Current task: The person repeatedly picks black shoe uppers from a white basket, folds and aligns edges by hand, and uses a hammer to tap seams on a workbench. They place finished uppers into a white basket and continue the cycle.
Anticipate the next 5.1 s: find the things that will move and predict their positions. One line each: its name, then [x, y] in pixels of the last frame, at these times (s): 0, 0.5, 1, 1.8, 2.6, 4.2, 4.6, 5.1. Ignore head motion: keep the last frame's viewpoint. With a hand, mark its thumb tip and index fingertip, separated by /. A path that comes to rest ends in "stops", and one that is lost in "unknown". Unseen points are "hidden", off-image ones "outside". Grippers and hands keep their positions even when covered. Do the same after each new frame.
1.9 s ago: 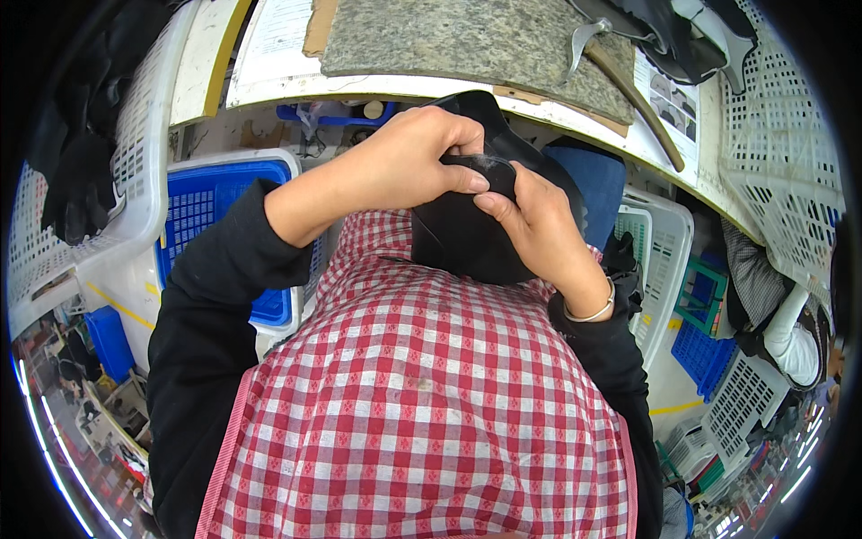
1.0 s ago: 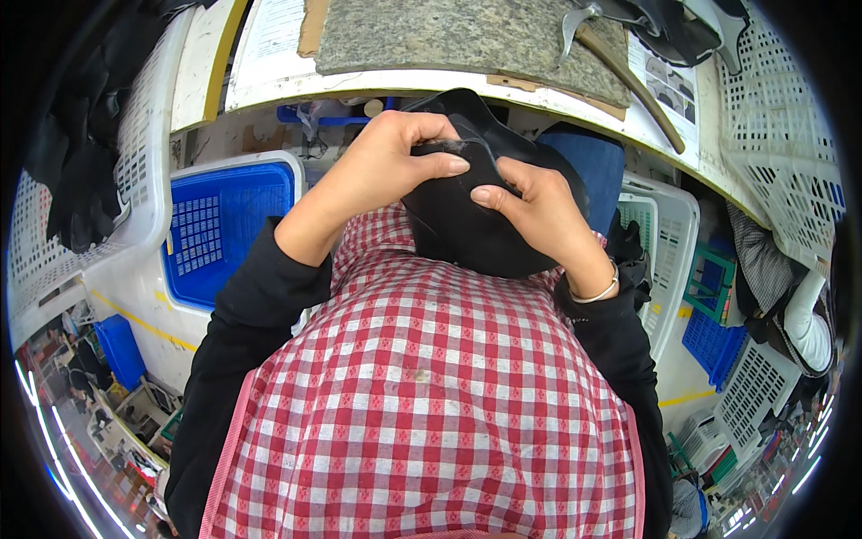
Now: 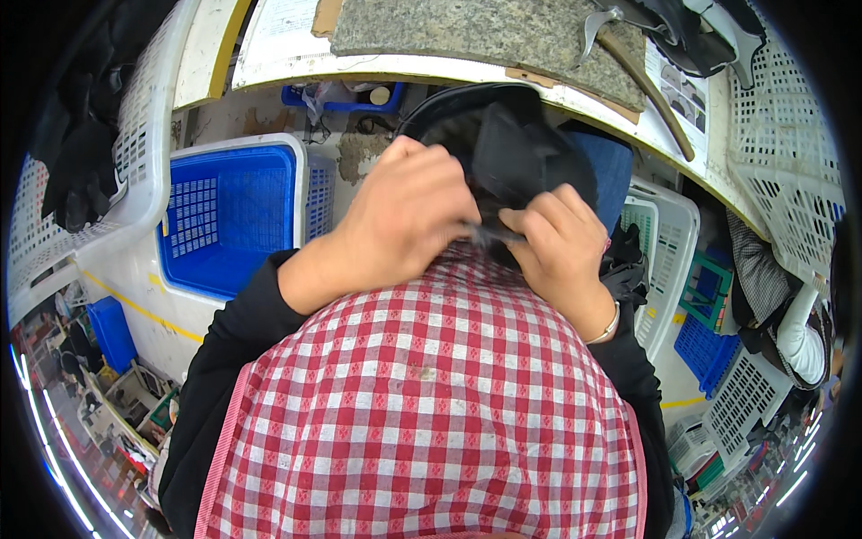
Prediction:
black leather shoe upper: [501, 162] [518, 163] [505, 204] [500, 171] [513, 181] [501, 186] [501, 166] [530, 148]
left hand: [456, 226]/[466, 215] [457, 263]/[467, 247] [488, 192]/[486, 158] [492, 211]/[486, 194] [496, 211]/[499, 196] [504, 181]/[493, 173] [493, 149]/[466, 142] [451, 144]/[436, 136]
right hand: [507, 231]/[514, 217] [526, 244]/[525, 227] [512, 176]/[514, 184] [512, 176]/[508, 192] [524, 204]/[520, 207] [522, 174]/[519, 169] [490, 174]/[506, 160] [437, 170]/[464, 160]

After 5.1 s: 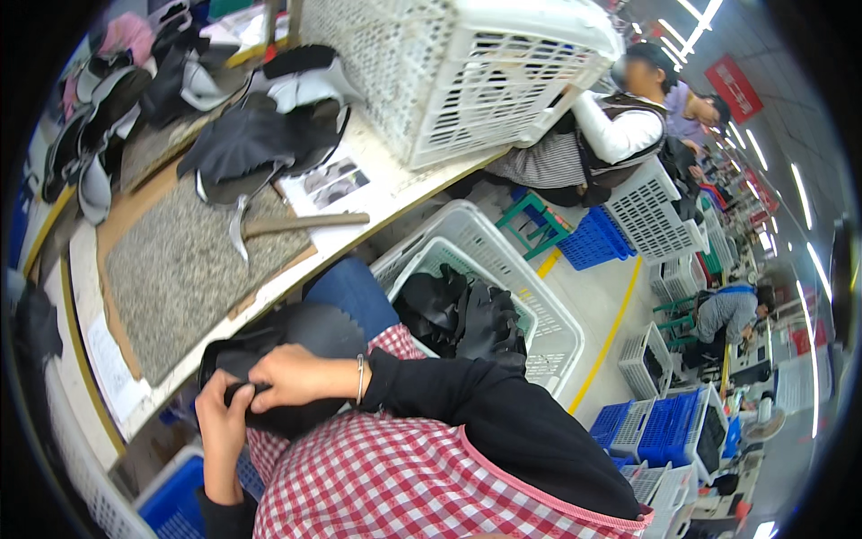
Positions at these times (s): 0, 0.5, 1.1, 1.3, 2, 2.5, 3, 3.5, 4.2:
black leather shoe upper: [285, 344] [292, 348] [240, 363] [259, 311] [367, 346] [345, 363] [347, 366] [352, 366] [362, 361]
left hand: [247, 390]/[236, 394] [232, 407]/[225, 414] [161, 389]/[165, 386] [156, 365]/[159, 338] [323, 318]/[321, 305] [315, 334]/[309, 330] [310, 340]/[306, 335] [314, 339]/[308, 333] [308, 333]/[305, 324]
right hand: [258, 409]/[268, 387] [256, 422]/[261, 403] [275, 449]/[272, 436] [289, 423]/[277, 408] [342, 320]/[346, 305] [338, 345]/[339, 329] [335, 344]/[339, 330] [350, 342]/[353, 332] [349, 333]/[346, 320]

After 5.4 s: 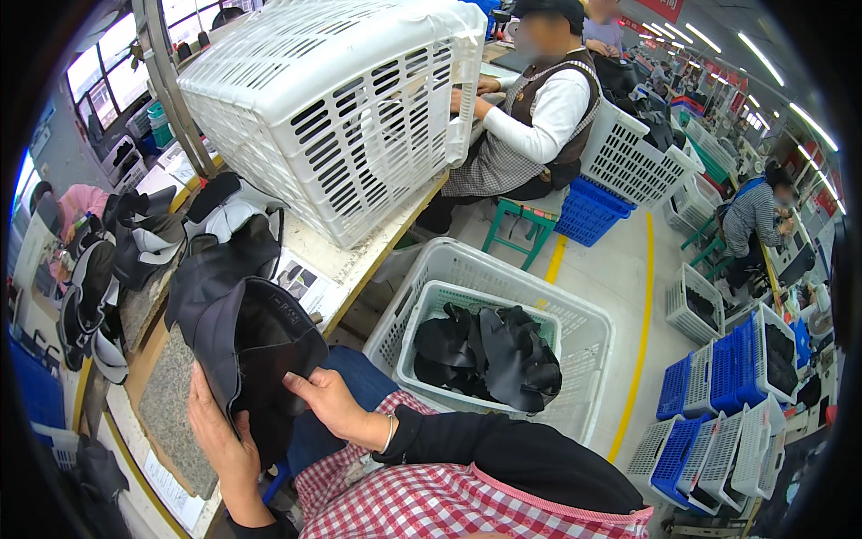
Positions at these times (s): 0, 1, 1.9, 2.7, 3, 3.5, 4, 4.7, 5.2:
black leather shoe upper: [259, 353] [262, 353] [169, 469] [161, 435] [164, 426] [182, 430] [198, 444] [205, 456] [205, 454]
wooden-handled hammer: [261, 344] [261, 344] [261, 344] [261, 344] [273, 336] [252, 320] [186, 391] [194, 425] [177, 390]
left hand: [240, 408]/[196, 366] [271, 409]/[207, 366] [152, 465]/[119, 439] [155, 452]/[131, 414] [165, 444]/[139, 422] [185, 442]/[155, 418] [195, 442]/[158, 427] [198, 456]/[158, 437] [195, 453]/[158, 436]
right hand: [286, 374]/[289, 393] [291, 372]/[297, 394] [189, 458]/[138, 427] [256, 374]/[230, 347] [246, 374]/[232, 344] [262, 329]/[262, 316] [204, 393]/[214, 384] [203, 420]/[208, 403] [197, 407]/[207, 391]

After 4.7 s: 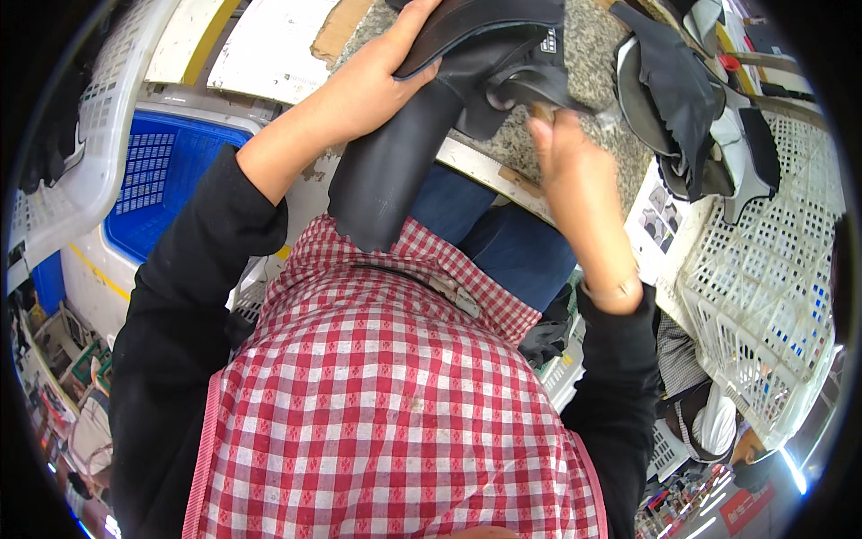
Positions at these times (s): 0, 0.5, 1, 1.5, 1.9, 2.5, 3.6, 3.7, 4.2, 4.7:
black leather shoe upper: [438, 88] [445, 89] [512, 98] [756, 240] [695, 275] [669, 176] [661, 165] [655, 156] [710, 172] hidden
wooden-handled hammer: [541, 108] [613, 90] [671, 132] [714, 358] [627, 266] [633, 208] [669, 212] [681, 218] [599, 219] [622, 266]
left hand: [429, 67]/outside [432, 60]/outside [397, 27]/outside [624, 70]/[651, 83] [523, 205]/[630, 142] [625, 105]/[656, 109] [645, 114]/[639, 93] [647, 118]/[640, 98] [604, 84]/[641, 69] [720, 53]/[736, 45]
right hand: [540, 115]/[559, 116] [556, 98]/[574, 109] [546, 106]/[560, 94] [602, 240]/[622, 229] [589, 257]/[595, 248] [612, 195]/[622, 209] [633, 207]/[643, 219] [636, 208]/[641, 220] [576, 228]/[588, 224] [601, 273]/[603, 266]

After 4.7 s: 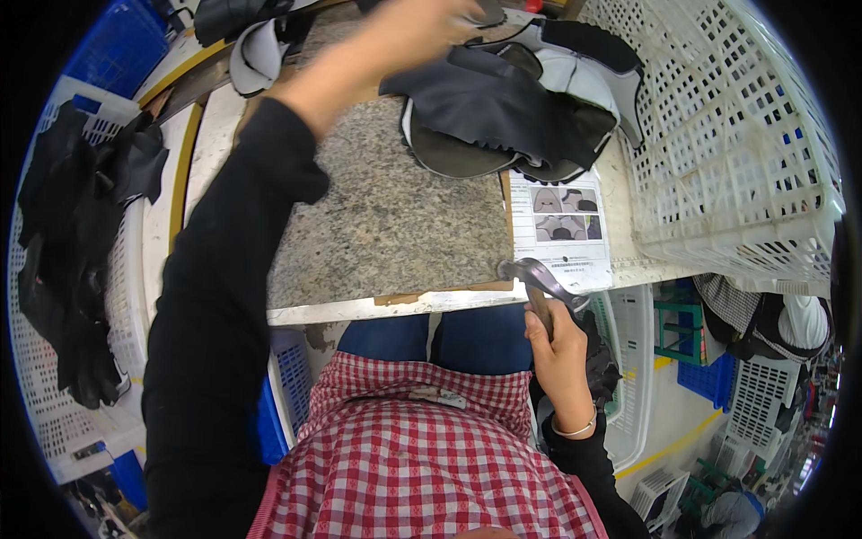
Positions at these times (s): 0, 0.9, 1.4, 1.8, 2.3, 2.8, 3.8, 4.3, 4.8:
wooden-handled hammer: [537, 296] [591, 250] stops
black leather shoe upper with grey lining: [488, 108] [398, 203] [395, 251] [394, 234] [422, 240] [436, 225] [454, 249] [432, 289] [402, 328]
left hand: [461, 27]/[465, 0] [386, 287]/[404, 266] [395, 320]/[403, 296] [404, 352]/[399, 314] [384, 371]/[364, 345] [314, 344]/[308, 340] [337, 342]/[365, 343] [365, 348]/[384, 344] [377, 387]/[379, 379]
right hand: [530, 314]/[533, 305] [458, 310]/[463, 271] [456, 331]/[463, 329] [443, 346]/[449, 343] [510, 297]/[533, 301] [603, 249]/[598, 259] [599, 300]/[588, 281] [468, 321]/[456, 316] [456, 368]/[445, 360]

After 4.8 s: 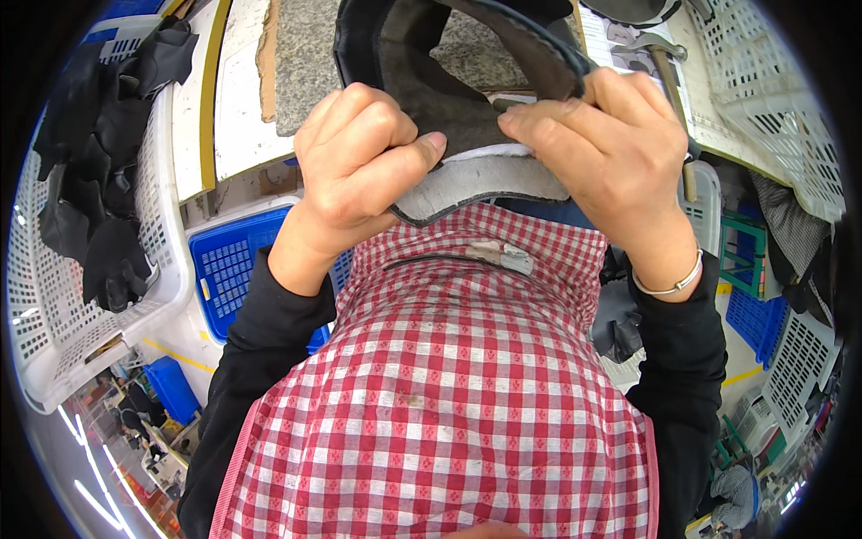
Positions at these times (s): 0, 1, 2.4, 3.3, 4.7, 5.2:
black leather shoe upper with grey lining: [465, 108] hidden [499, 67] [513, 188] [495, 203] [489, 203]
right hand: [536, 142]/[524, 119] outside [536, 73]/[542, 91] [467, 253]/[473, 246] [511, 251]/[520, 248] [510, 243]/[519, 247]

